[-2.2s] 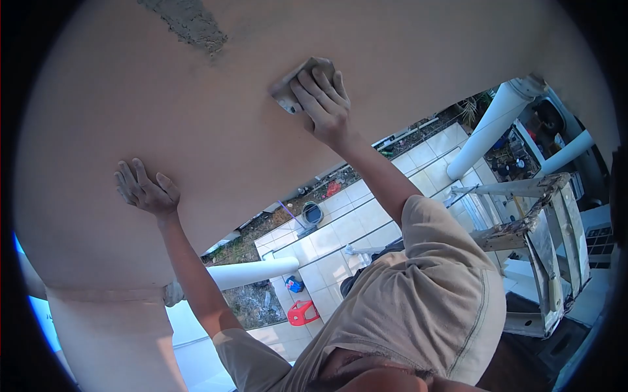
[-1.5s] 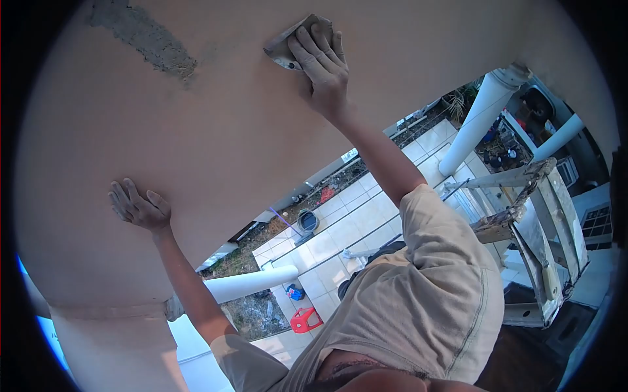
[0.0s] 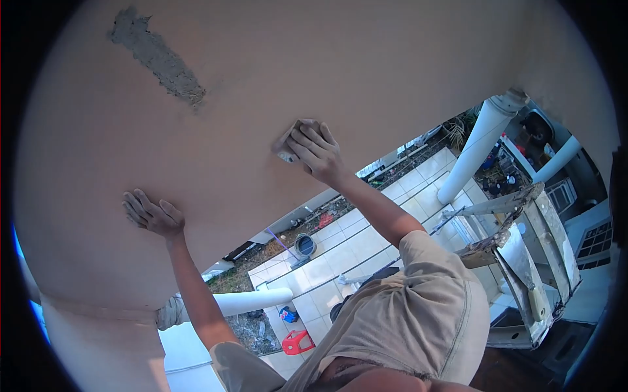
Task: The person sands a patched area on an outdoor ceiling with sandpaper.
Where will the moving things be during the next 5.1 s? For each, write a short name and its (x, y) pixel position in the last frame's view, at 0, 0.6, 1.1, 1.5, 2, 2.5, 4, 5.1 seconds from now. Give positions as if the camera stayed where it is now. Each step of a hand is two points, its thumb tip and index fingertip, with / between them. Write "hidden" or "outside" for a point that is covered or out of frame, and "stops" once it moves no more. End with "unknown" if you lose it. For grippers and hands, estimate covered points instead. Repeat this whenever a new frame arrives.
folded sheet of sandpaper: (295, 140) (351, 31) (365, 126) (356, 127) (225, 116) (135, 81) (347, 149) (203, 261)
right hand: (294, 138)/(288, 130) (347, 68)/(347, 49) (355, 137)/(357, 120) (350, 136)/(352, 119) (228, 123)/(208, 110) (145, 91)/(127, 81) (356, 142)/(349, 143) (298, 90)/(304, 67)

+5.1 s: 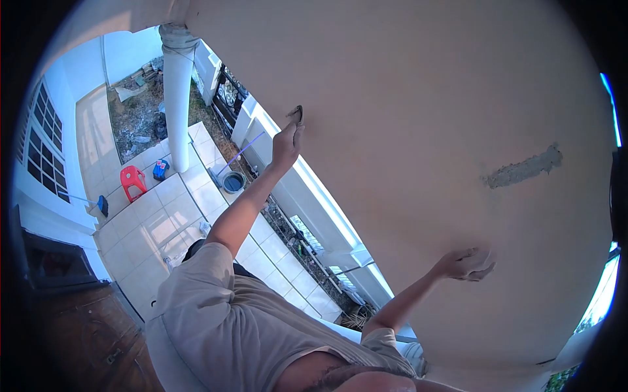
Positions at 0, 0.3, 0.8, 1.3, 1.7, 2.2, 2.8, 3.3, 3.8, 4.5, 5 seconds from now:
folded sheet of sandpaper: (296, 116) (330, 163) (292, 120) (325, 98) (373, 113) (337, 167) (355, 93) (381, 53) (361, 74) (369, 8) outside
left hand: (304, 132)/(303, 121) (329, 167)/(334, 157) (302, 130)/(302, 125) (333, 127)/(336, 118) (367, 138)/(379, 130) (336, 177)/(347, 173) (346, 108)/(359, 104) (366, 79)/(380, 72) (349, 92)/(362, 84) (358, 29)/(373, 20) (376, 12)/(392, 3)
right hand: (475, 244)/(485, 246) (478, 238)/(497, 241) stops

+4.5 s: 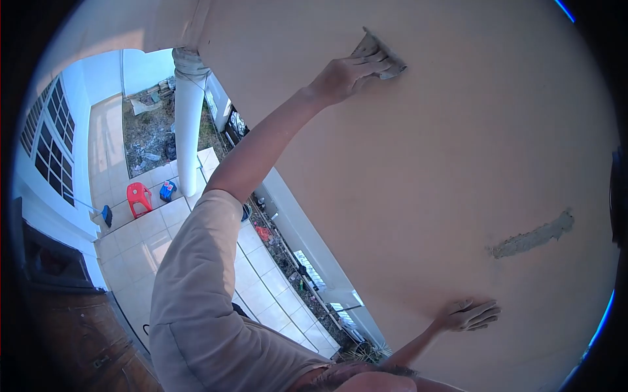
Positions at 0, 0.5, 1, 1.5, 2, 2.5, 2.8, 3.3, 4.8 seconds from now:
folded sheet of sandpaper: (379, 55) (407, 29) (457, 80) (457, 145) (452, 196) (444, 248) (529, 231) (486, 224) (384, 125)
left hand: (365, 80)/(382, 69) (386, 59)/(403, 48) (436, 113)/(455, 106) (440, 165)/(462, 163) (453, 202)/(474, 199) (446, 254)/(462, 251) (505, 256)/(522, 252) (468, 245)/(484, 242) (381, 142)/(390, 129)

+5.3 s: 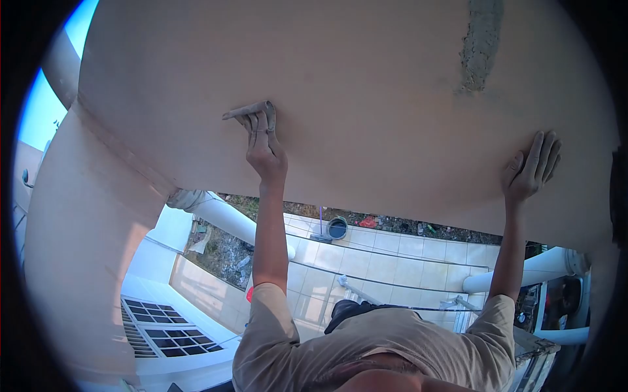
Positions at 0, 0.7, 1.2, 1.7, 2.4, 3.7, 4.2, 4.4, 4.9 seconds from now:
folded sheet of sandpaper: (251, 113) (449, 125) (474, 200) (361, 259) (336, 283) (475, 253) (520, 222) (511, 208) (544, 177)
left hand: (269, 126)/(263, 110) (450, 146)/(458, 127) (462, 209)/(465, 199) (351, 256)/(355, 257) (325, 281)/(331, 277) (505, 68)/(505, 5) (415, 128)/(432, 97) (416, 127)/(431, 95) unknown
right hand: (523, 151)/(541, 130) (524, 154)/(538, 133) (518, 162)/(534, 144) (408, 146)/(417, 106) (419, 58)/(423, 12) (479, 259)/(485, 238) (505, 224)/(516, 217) (501, 199)/(519, 195) (524, 172)/(540, 164)

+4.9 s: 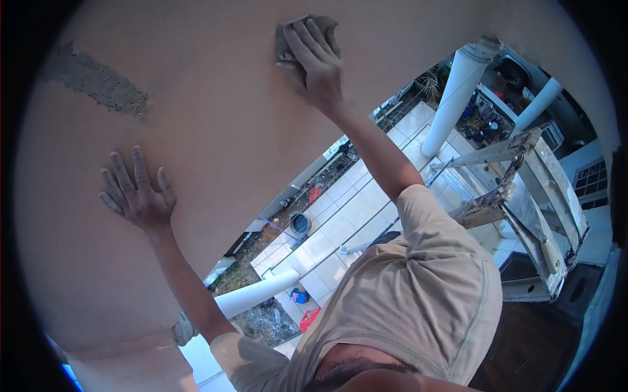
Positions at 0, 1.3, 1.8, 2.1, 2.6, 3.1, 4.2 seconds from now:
folded sheet of sandpaper: (307, 38) (329, 30) (276, 131) (308, 31) (276, 132) (303, 27) (313, 116)
right hand: (285, 61)/(287, 37) (301, 58)/(303, 35) (277, 120)/(271, 104) (280, 70)/(278, 50) (279, 123)/(269, 108) (294, 46)/(289, 23) (317, 117)/(314, 99)

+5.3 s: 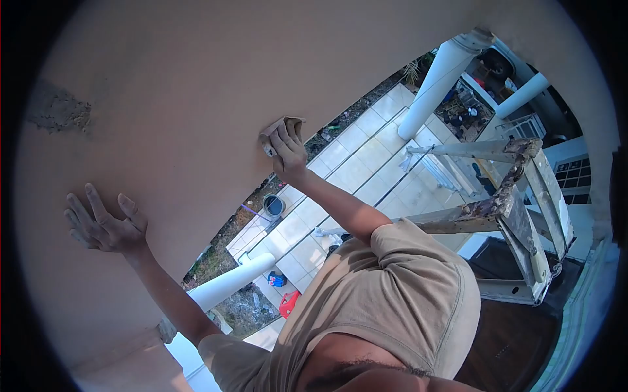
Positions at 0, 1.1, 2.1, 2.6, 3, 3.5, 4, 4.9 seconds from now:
folded sheet of sandpaper: (281, 134) (226, 136) outside outside outside (244, 99) (208, 99) (108, 15)
right hand: (292, 114)/(292, 92) (225, 160)/(211, 149) (282, 46)/(278, 24) (281, 17)/outside outside (246, 93)/(236, 73) (213, 93)/(197, 78) (117, 41)/(96, 30)

